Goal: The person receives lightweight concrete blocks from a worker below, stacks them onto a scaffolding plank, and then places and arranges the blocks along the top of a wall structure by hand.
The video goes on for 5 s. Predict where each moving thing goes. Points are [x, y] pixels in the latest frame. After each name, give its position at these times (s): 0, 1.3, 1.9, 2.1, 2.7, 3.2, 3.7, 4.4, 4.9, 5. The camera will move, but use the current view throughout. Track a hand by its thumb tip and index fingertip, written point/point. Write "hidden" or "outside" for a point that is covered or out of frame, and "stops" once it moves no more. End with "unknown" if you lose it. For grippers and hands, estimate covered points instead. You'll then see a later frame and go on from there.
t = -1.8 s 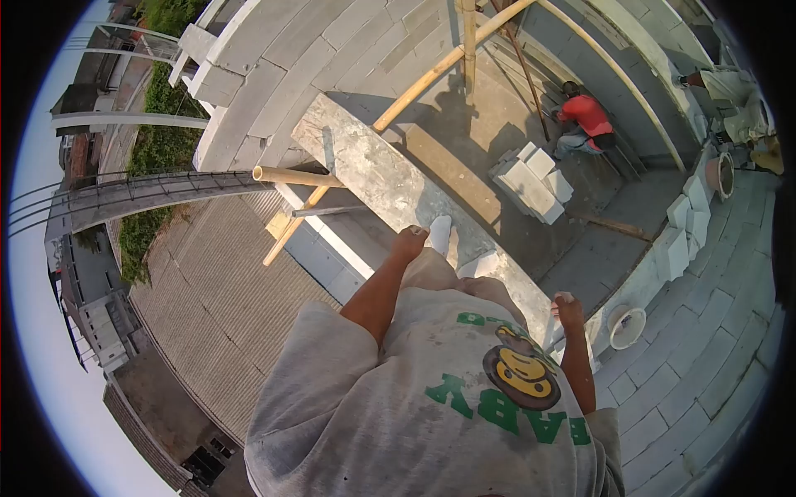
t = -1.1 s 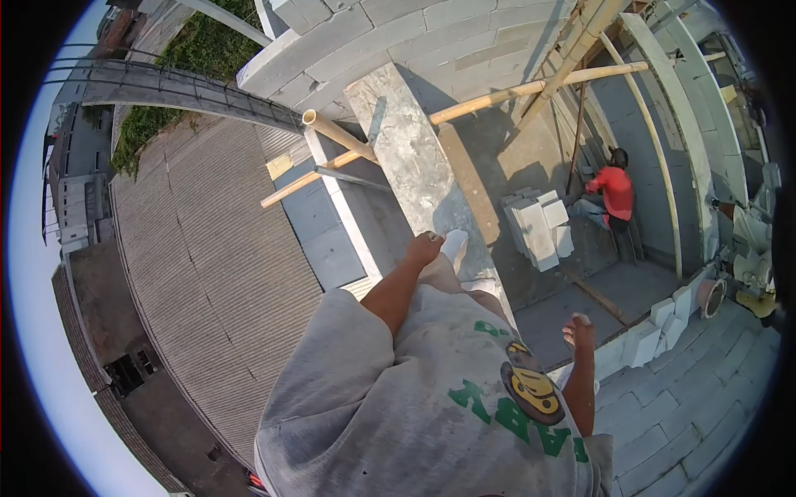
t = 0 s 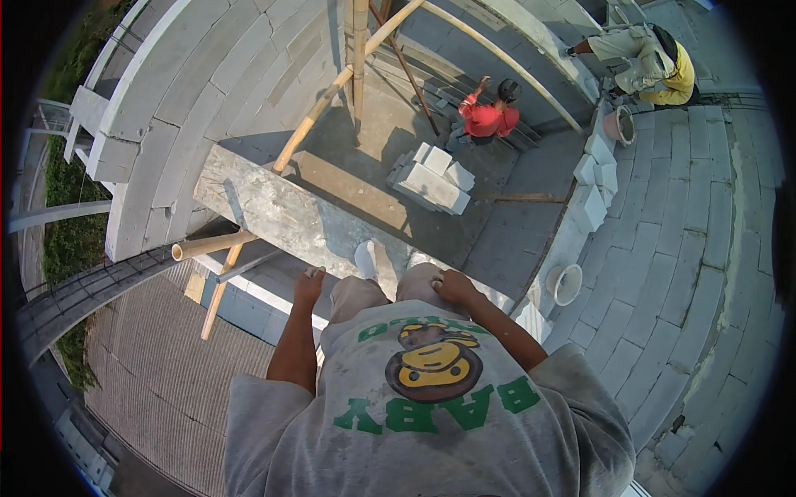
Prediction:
left hand: [320, 270]/[320, 277] [391, 320]/[387, 320] [337, 299]/[334, 303] [308, 271]/[309, 278] [322, 206]/[320, 209] [318, 196]/[315, 196] [324, 207]/[320, 195] stops
right hand: [433, 286]/[437, 277] [434, 287]/[435, 283] [396, 250]/[399, 251] [416, 229]/[419, 233] [412, 199]/[417, 200] [407, 203]/[413, 199] [402, 206]/[406, 207] [393, 205]/[397, 206] stops

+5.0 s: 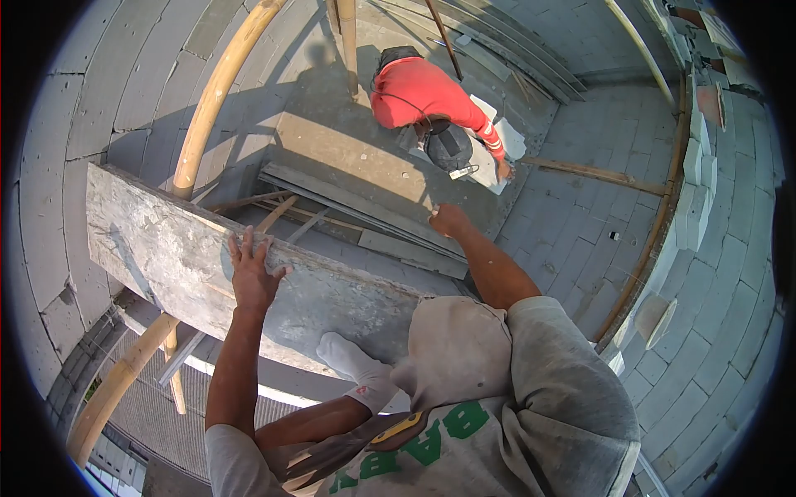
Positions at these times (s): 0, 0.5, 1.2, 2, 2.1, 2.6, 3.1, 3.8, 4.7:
white lightweight concrete block: hidden hidden [425, 150] [398, 171] [400, 177] [452, 203] [576, 353] [573, 358] [571, 358]
right hand: [430, 218]/[436, 214] [428, 216]/[434, 214] [418, 218]/[425, 209] [396, 215]/[410, 165] [391, 215]/[400, 164] [468, 232]/[492, 188] [579, 384]/[578, 387] [551, 341]/[573, 344] [488, 254]/[518, 221]

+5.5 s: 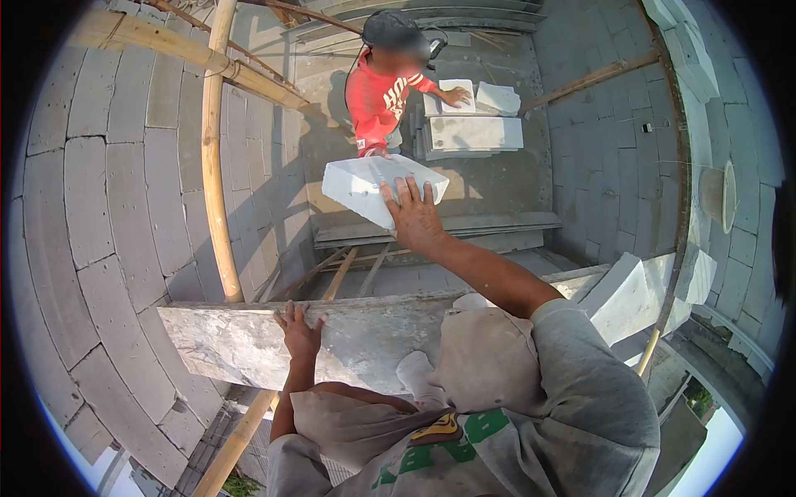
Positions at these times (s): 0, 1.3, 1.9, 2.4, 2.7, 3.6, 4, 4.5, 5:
white lightweight concrete block: [379, 188] [627, 313] [629, 298] [638, 288] stops
white lightweight concrete block: hidden hidden hidden hidden hidden [362, 259] [362, 259] [340, 256] [287, 381]
left hand: [325, 319]/[306, 304] [316, 315]/[306, 303] [315, 310]/[305, 298] [325, 316]/[302, 304] [323, 317]/[300, 305] [323, 319]/[301, 304] [324, 320]/[301, 304] [310, 337]/[293, 329] [303, 291]/[284, 286]
right hand: [393, 230]/[385, 185] [629, 370]/[619, 365] [639, 299]/[651, 302] [557, 214]/[568, 204] [522, 204]/[529, 199] [524, 221]/[538, 195] [468, 239]/[472, 183] [427, 229]/[421, 184] [414, 250]/[384, 169]

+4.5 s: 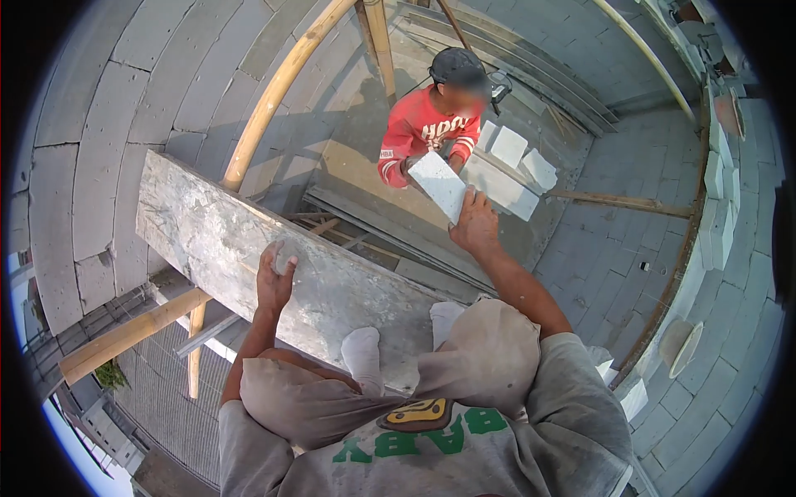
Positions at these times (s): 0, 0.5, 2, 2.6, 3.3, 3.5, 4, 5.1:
white lightweight concrete block: [439, 186] [406, 240] [270, 282] [244, 258] [254, 237] stops
white lightweight concrete block: hidden hidden hidden hidden [420, 211] [420, 211] [368, 155] [318, 223]
left hand: [293, 260]/[280, 243] [327, 210]/[304, 197] [218, 361]/[240, 355] [205, 355]/[225, 351] [201, 319]/[207, 321] [232, 273]/[237, 268] [263, 227]/[263, 222] [389, 215]/[402, 230]
right hand: [454, 228]/[473, 190] [481, 224]/[500, 151] [349, 169]/[352, 167] [264, 149]/[276, 151] [321, 162]/[332, 149] [423, 223]/[421, 189] [372, 198]/[395, 136] [467, 272]/[500, 12]

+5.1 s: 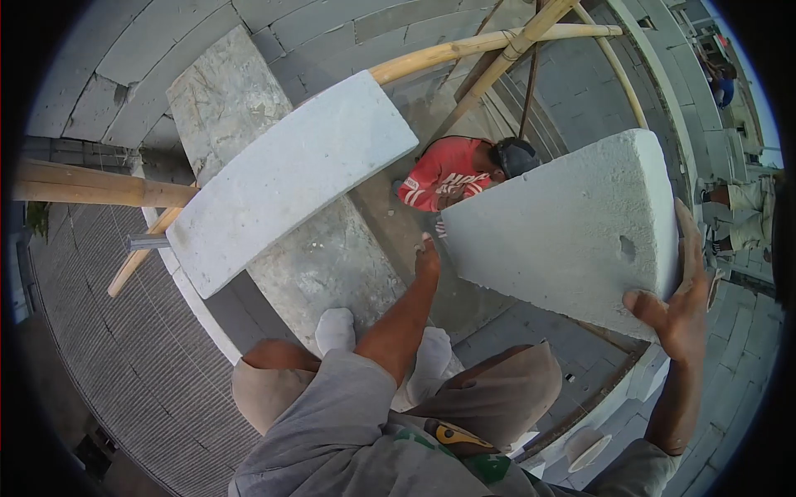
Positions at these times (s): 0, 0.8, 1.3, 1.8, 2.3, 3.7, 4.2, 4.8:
white lightweight concrete block: [566, 236] [481, 263] [336, 274] [329, 259] [332, 252] [337, 248] stops
white lightweight concrete block: hidden hidden hidden hidden hidden [466, 188] [522, 226] [639, 308]
left hand: [427, 234]/[421, 251] [294, 261]/[310, 259] [200, 330]/[218, 330] [201, 309]/[219, 312] [225, 229]/[210, 235] [420, 185]/[418, 181] [472, 253]/[468, 258] [491, 246]/[500, 250]
right hand: [622, 301]/[676, 208] [667, 241]/[649, 229] [448, 197]/[440, 195] [427, 182]/[427, 177] [442, 183]/[450, 175] [471, 228]/[503, 200] [550, 267]/[586, 220] unknown

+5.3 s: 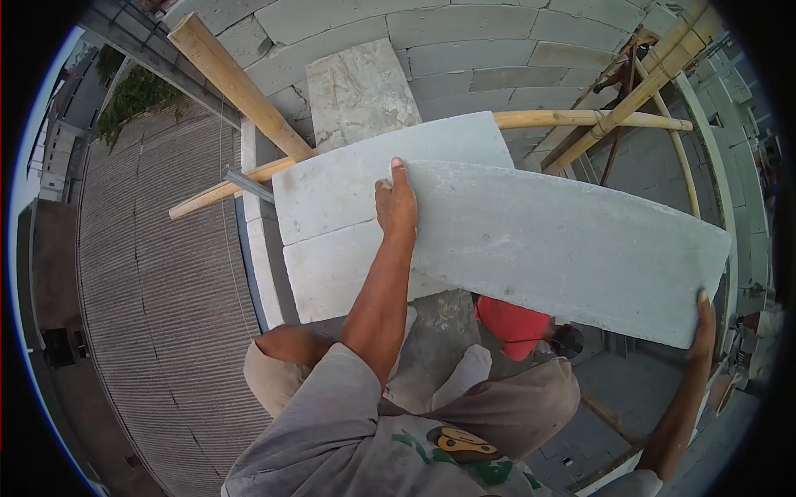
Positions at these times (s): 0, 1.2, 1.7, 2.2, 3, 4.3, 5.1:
white lightweight concrete block: [560, 246] [395, 169] [388, 166] stops
white lightweight concrete block: hidden hidden [549, 325] [549, 325] [614, 303] [428, 263] [467, 240]
left hand: [397, 163]/[384, 184] [272, 159]/[255, 177] [478, 158]/[467, 155] [540, 208]/[536, 207] [539, 299]/[526, 303] [275, 258]/[284, 276] [430, 183]/[397, 171]
right hand: [704, 294]/[694, 284] [489, 127]/[496, 132] [593, 268]/[602, 265] [543, 323]/[584, 313] [619, 331]/[658, 303] [561, 224]/[545, 228] [549, 242]/[553, 241]

